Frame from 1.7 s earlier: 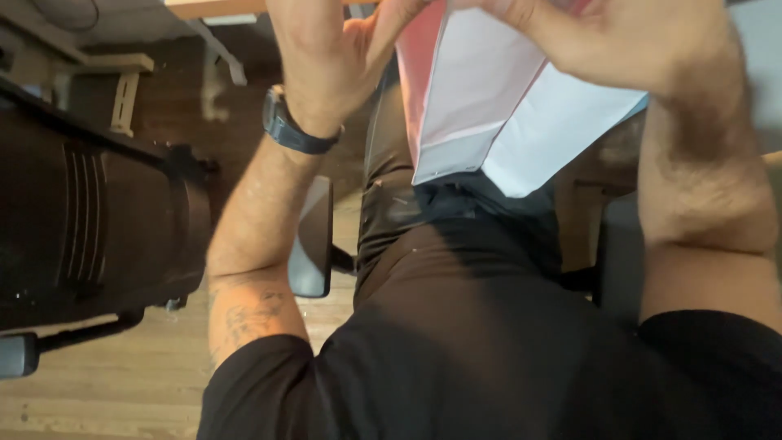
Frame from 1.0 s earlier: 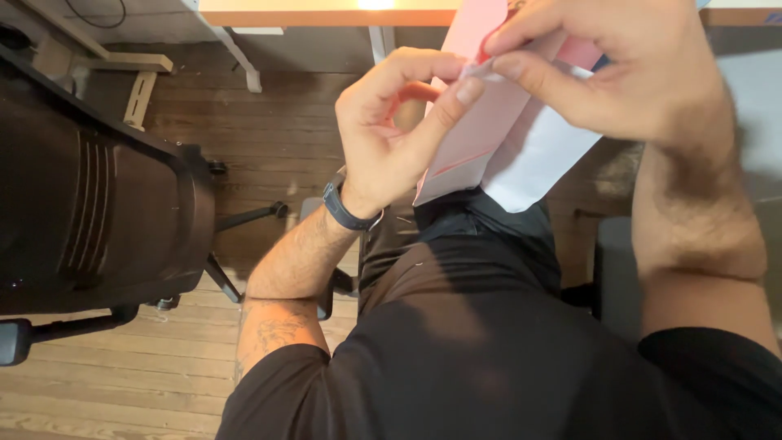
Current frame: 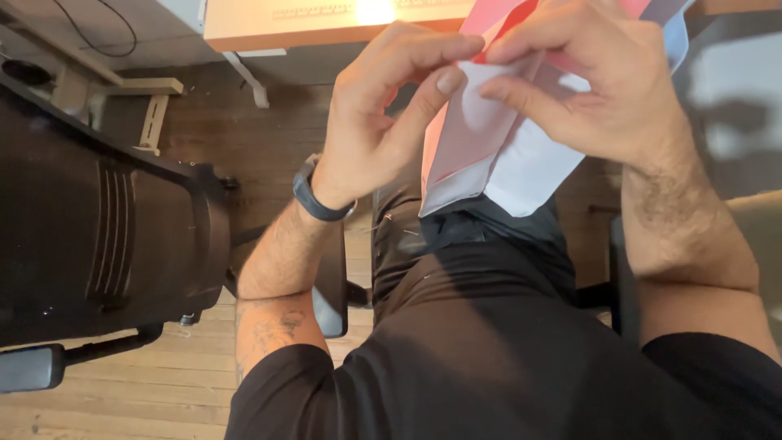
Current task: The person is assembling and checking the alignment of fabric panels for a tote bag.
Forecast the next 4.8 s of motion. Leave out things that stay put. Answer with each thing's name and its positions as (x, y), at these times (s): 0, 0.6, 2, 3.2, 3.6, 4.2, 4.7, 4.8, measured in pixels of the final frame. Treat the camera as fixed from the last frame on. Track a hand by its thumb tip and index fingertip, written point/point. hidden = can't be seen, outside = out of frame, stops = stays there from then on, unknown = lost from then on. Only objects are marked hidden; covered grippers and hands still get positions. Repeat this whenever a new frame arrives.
pink, white and blue fabric tote bag: (519, 98) (501, 81) (511, 95) (508, 111) (492, 119) (467, 126) (464, 120) (470, 117)
left hand: (453, 81)/(465, 56) (445, 123)/(455, 86) (386, 171)/(348, 147) (323, 137)/(309, 112) (335, 132)/(314, 132) (333, 148)/(322, 144) (356, 153)/(340, 144) (357, 154)/(341, 146)
right hand: (499, 90)/(507, 56) (490, 138)/(500, 124) (690, 45)/(710, 41) (734, 145)/(748, 117) unknown

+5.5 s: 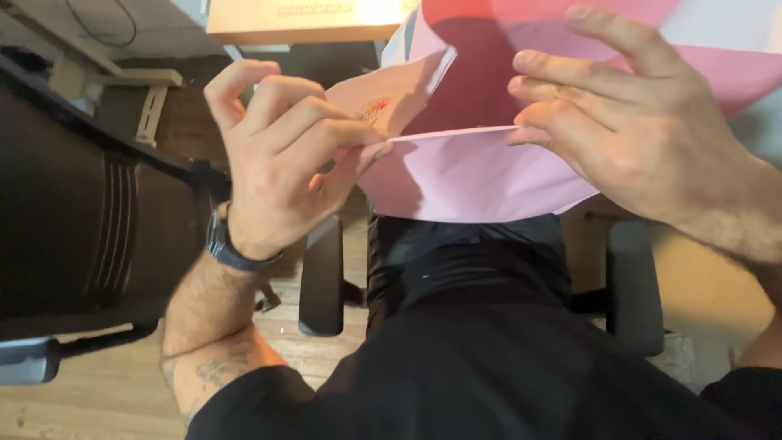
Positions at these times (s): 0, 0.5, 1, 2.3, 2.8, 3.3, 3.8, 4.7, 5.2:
pink, white and blue fabric tote bag: (513, 104) (510, 101) (505, 95) (492, 88) (492, 91) (486, 87) (495, 80) (490, 91) (486, 93)
left hand: (372, 135)/(370, 134) (485, 108)/(466, 92) (466, 104)/(446, 98) (471, 129)/(457, 127) (460, 131)/(446, 106) (510, 128)/(505, 123) (529, 139)/(524, 134) (497, 165)/(490, 164) (440, 132)/(433, 112)
right hand: (521, 135)/(537, 116) (516, 106)/(520, 76) (538, 110)/(526, 78) (574, 103)/(581, 96) (613, 114)/(624, 86) (602, 152)/(620, 90) (553, 143)/(564, 124) (642, 162)/(665, 136) (641, 107)/(652, 79)

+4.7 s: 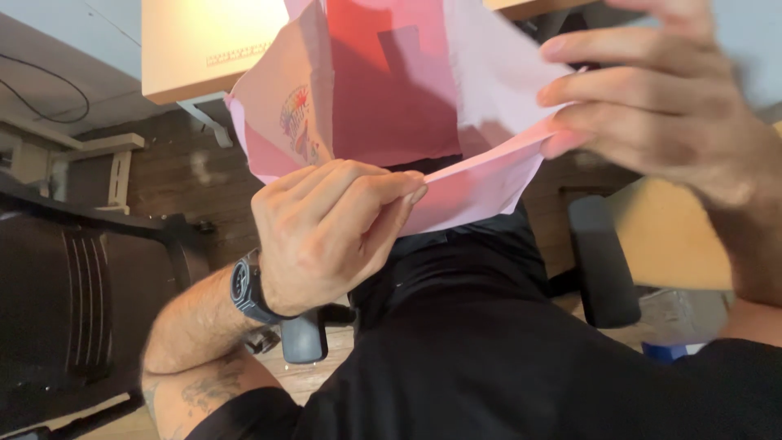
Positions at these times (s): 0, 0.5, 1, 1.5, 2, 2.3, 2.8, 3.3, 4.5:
pink, white and blue fabric tote bag: (397, 116) (397, 117) (381, 103) (378, 101) (384, 101) (377, 99) (360, 103) (356, 110) (342, 114)
left hand: (416, 183)/(405, 184) (359, 161)/(348, 144) (482, 156)/(467, 142) (470, 151)/(457, 151) (462, 167)/(456, 162) (456, 178)/(456, 172) (518, 160)/(497, 111) (482, 153)/(470, 142) (475, 152)/(460, 145)
right hand: (554, 155)/(566, 129) (546, 104)/(545, 79) (533, 176)/(535, 96) (554, 152)/(550, 106) (532, 128)/(534, 115) (513, 133)/(544, 110) (530, 104)/(540, 118) (495, 170)/(492, 122) (489, 146)/(509, 137)

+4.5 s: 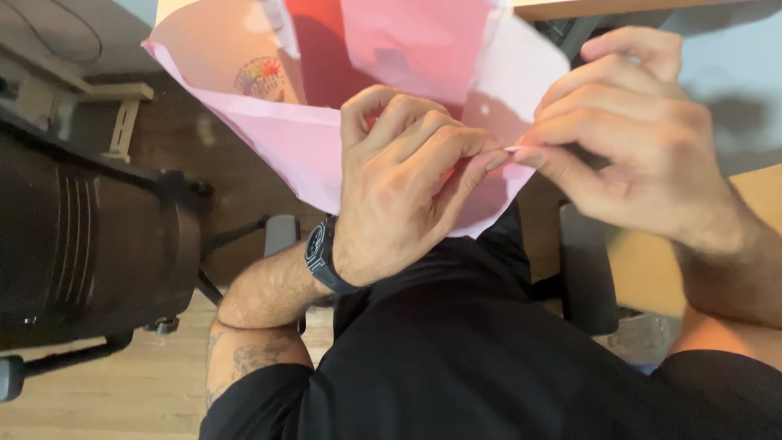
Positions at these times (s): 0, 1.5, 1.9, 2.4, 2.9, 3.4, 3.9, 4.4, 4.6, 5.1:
pink, white and blue fabric tote bag: (367, 98) (379, 86) (431, 87) (472, 92) (471, 78) (451, 81) (458, 93) (472, 88) (479, 87) (471, 81)
left hand: (498, 155)/(485, 145) (294, 69)/(257, 61) outside (434, 78)/outside outside (349, 102)/(326, 48) (364, 125)/(341, 111) (388, 120)/(386, 119) (389, 125)/(383, 121) (372, 114)/(358, 111)
right hand: (512, 150)/(535, 143) (527, 75)/(502, 49) outside (511, 76)/outside outside (473, 91)/(482, 42) (502, 117)/(515, 107) (418, 126)/(410, 106) (417, 129)/(419, 118) (479, 88)/(463, 84)

